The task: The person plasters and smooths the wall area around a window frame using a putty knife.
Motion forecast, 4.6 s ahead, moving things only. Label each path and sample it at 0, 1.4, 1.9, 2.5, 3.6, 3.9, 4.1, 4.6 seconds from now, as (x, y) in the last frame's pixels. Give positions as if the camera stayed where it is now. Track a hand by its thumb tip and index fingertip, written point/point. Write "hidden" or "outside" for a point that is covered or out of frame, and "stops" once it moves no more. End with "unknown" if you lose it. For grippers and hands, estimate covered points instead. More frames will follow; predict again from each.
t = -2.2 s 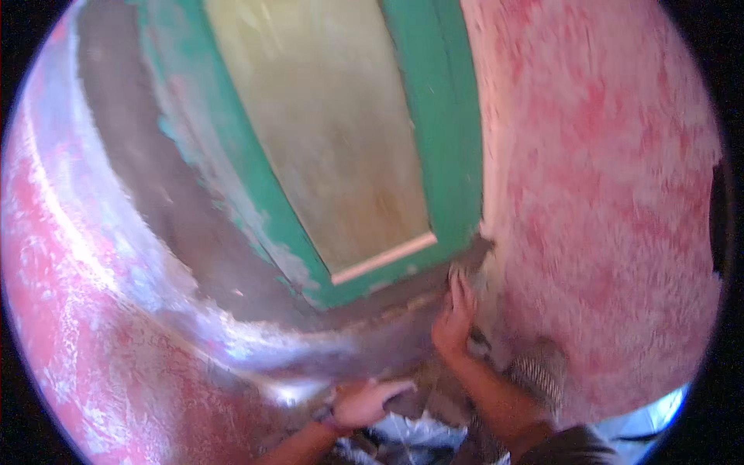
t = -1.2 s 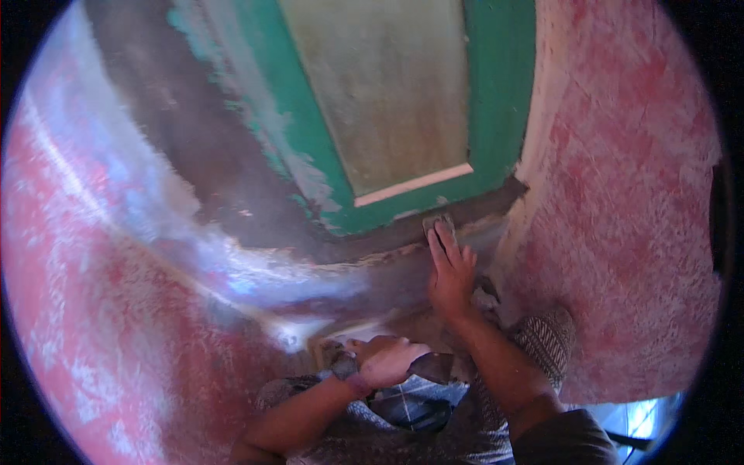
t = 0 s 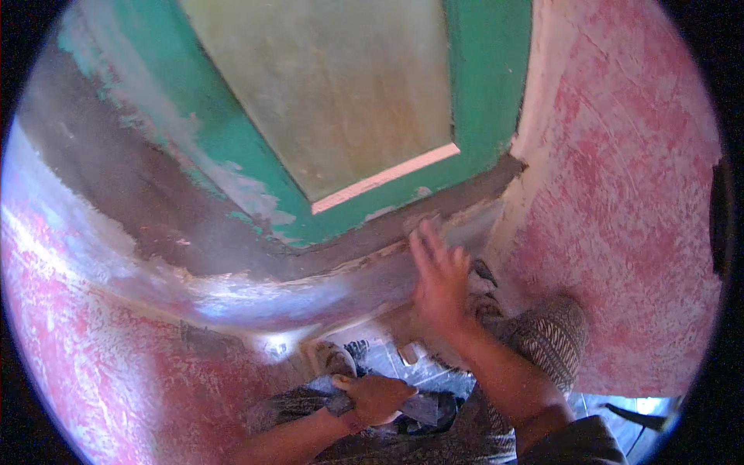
folded gray sanding pad: (423, 228) (453, 213) (495, 187) (428, 220) (434, 217) (393, 239) (455, 207) (390, 242)
left hand: (396, 405)/(407, 390) (389, 397)/(409, 382) (394, 398)/(415, 382) (395, 398)/(413, 384) (401, 398)/(416, 383) (400, 402)/(418, 383) (405, 402)/(422, 383) (399, 403)/(414, 386)
right hand: (431, 277)/(418, 235) (441, 252)/(444, 218) (483, 211)/(498, 182) (427, 266)/(419, 222) (428, 260)/(424, 218) (415, 276)/(397, 239) (442, 251)/(447, 207) (396, 287)/(379, 251)

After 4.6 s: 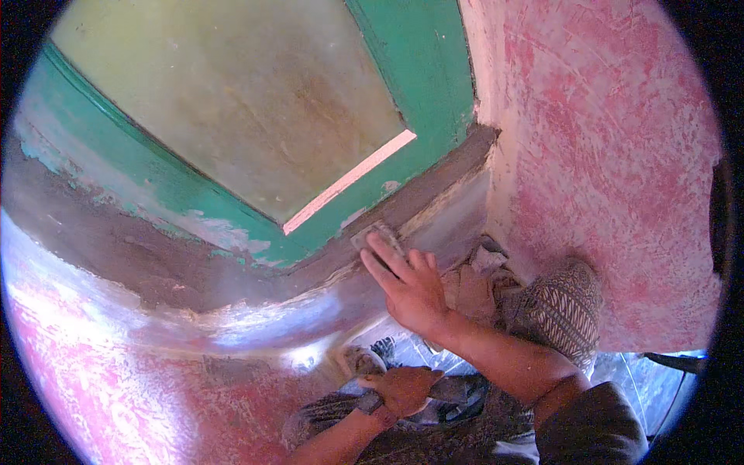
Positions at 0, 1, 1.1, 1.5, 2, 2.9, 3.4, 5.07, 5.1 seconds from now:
folded gray sanding pad: (377, 239) (408, 208) (363, 255) (386, 237) (487, 168) (442, 208) (480, 177) hidden hidden
putty knife with wooden handle: (443, 388) (442, 391) (440, 389) (439, 388) (442, 383) (428, 380) (324, 391) (385, 353) (384, 354)
left hand: (427, 394)/(440, 374) (432, 394)/(438, 378) (432, 392)/(439, 376) (429, 394)/(441, 373) (434, 385)/(443, 372) (420, 388)/(430, 370) (350, 401)/(345, 366) (378, 369)/(392, 336) (377, 369)/(390, 335)
right hand: (393, 282)/(366, 252) (410, 259)/(395, 212) (390, 297)/(353, 268) (405, 278)/(373, 249) (475, 196)/(486, 167) (446, 225)/(449, 204) (468, 190)/(482, 174) (427, 231)/(436, 203) (429, 226)/(438, 198)

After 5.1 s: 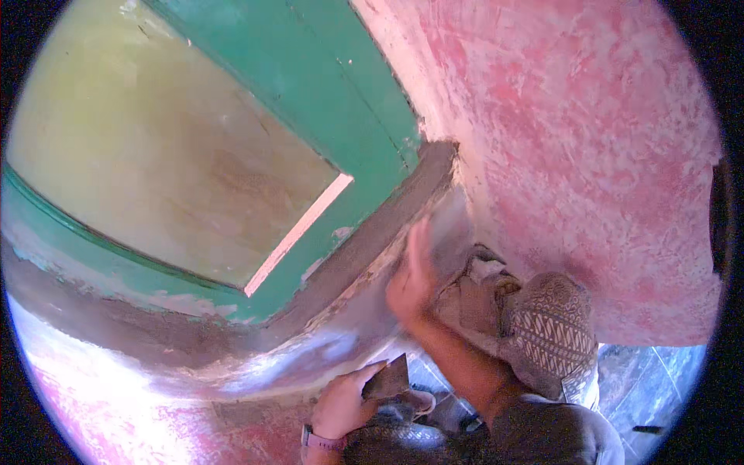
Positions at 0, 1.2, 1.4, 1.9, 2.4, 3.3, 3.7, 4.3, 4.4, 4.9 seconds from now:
folded gray sanding pad: hidden (451, 205) (452, 208) (445, 216) (496, 210) (457, 191) (440, 213) (450, 208) (412, 246) (421, 248)
putty knife with wooden handle: (381, 382) (382, 383) (385, 383) (342, 367) (270, 323) (453, 358) (468, 352) (492, 352) (481, 353) (486, 355)
left hand: (376, 397)/(385, 364) (378, 396)/(385, 362) (385, 395)/(387, 364) (369, 359)/(353, 336) (307, 311)/(291, 281) (441, 374)/(449, 324) (457, 368)/(468, 317) (472, 366)/(493, 317) (468, 363)/(486, 316) (462, 368)/(482, 321)
right hand: (407, 251)/(411, 220) (461, 226)/(471, 204) (464, 226)/(480, 203) (443, 225)/(471, 209) (488, 211)/(497, 205) (446, 212)/(447, 190) (420, 236)/(420, 210) (429, 226)/(436, 201) (398, 263)/(400, 239) (403, 273)/(402, 250)

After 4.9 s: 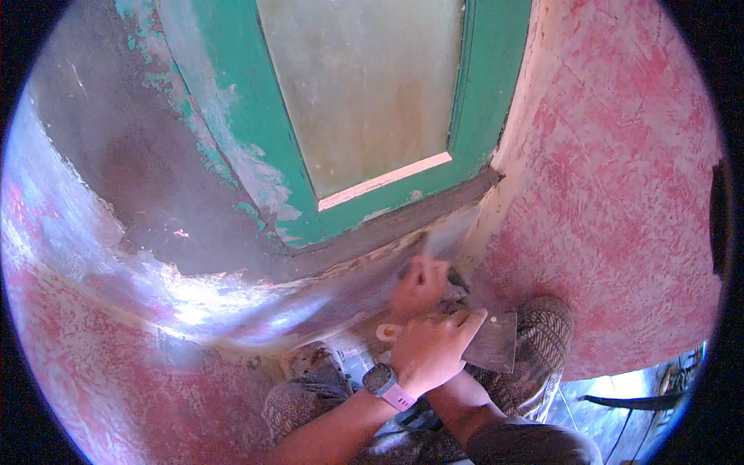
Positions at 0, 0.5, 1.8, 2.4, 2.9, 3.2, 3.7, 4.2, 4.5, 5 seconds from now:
folded gray sanding pad: (435, 246) (434, 250) (432, 221) (469, 197) (483, 201) (487, 200) (480, 198) (470, 204) (426, 231) (459, 216)
putty knife with wooden handle: (478, 341) (472, 341) (441, 403) (449, 400) (432, 396) (434, 398) (437, 398) (440, 397) stops
left hand: (453, 351)/(482, 310) (449, 356)/(480, 309) (425, 397)/(430, 386) (440, 399)/(438, 392) (423, 395)/(422, 390) (422, 397)/(424, 391) (422, 396)/(424, 389) (427, 396)/(427, 392) (426, 394)/(423, 391) (441, 395)/(429, 393)
right hand: (411, 262)/(419, 242) (423, 269)/(428, 258) (431, 238)/(425, 226) (457, 220)/(456, 198) (485, 214)/(492, 203) (490, 207)/(506, 198) (479, 222)/(482, 192) (459, 222)/(473, 193) (420, 248)/(428, 223) (437, 235)/(449, 213)

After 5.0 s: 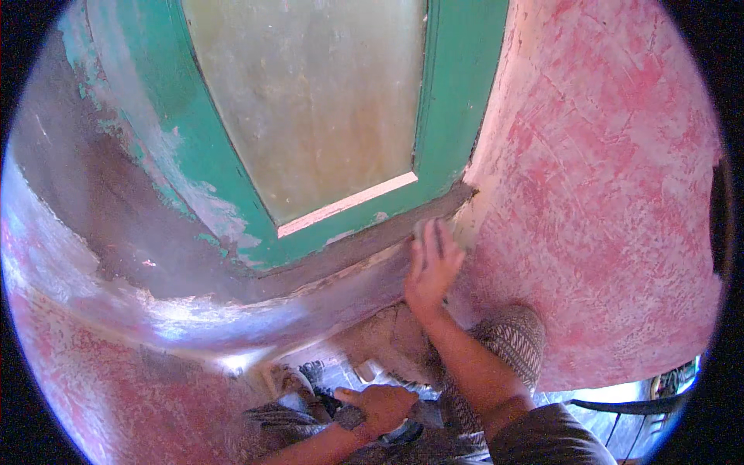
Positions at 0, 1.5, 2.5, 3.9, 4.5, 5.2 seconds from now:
folded gray sanding pad: (430, 230) (377, 262) (404, 243) (394, 240) (409, 234) (388, 242)
putty knife with wooden handle: (420, 410) (390, 385) (402, 384) (409, 377) stops
left hand: (416, 407)/(405, 404) (372, 390)/(384, 370) (383, 391)/(395, 367) (391, 384)/(402, 363) stops
right hand: (407, 250)/(419, 227) (362, 278)/(377, 253) (383, 265)/(399, 239) (375, 270)/(388, 243) (385, 262)/(399, 234) (374, 267)/(381, 241)

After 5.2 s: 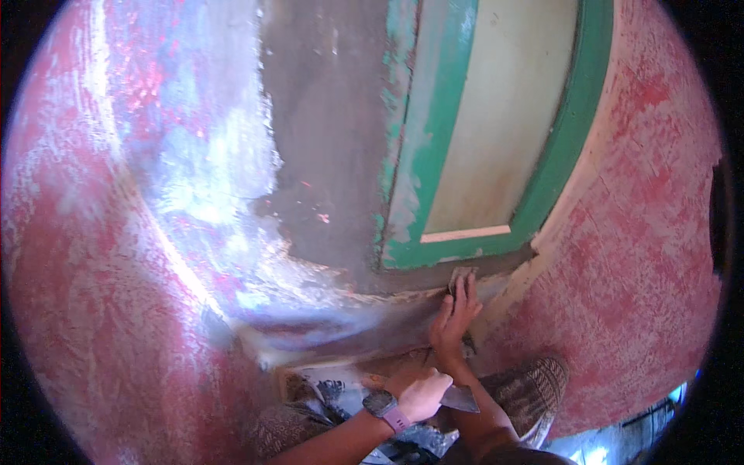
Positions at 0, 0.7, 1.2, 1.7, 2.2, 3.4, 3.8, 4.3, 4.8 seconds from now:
folded gray sanding pad: (463, 279) (481, 283) (433, 289) (482, 274) (429, 284) (478, 275) (475, 273) (487, 271) (476, 276)
left hand: (434, 401)/(445, 383) (434, 403)/(447, 385) (433, 401)/(446, 383) (435, 403)/(447, 385) (431, 403)/(446, 385) (442, 404)/(464, 382) stops
right hand: (446, 296)/(457, 277) (460, 293)/(476, 276) (435, 307)/(445, 285) (451, 295)/(467, 273) (431, 306)/(437, 284) (455, 293)/(468, 273) (461, 291)/(477, 273) (477, 291)/(488, 270) (451, 306)/(456, 276)

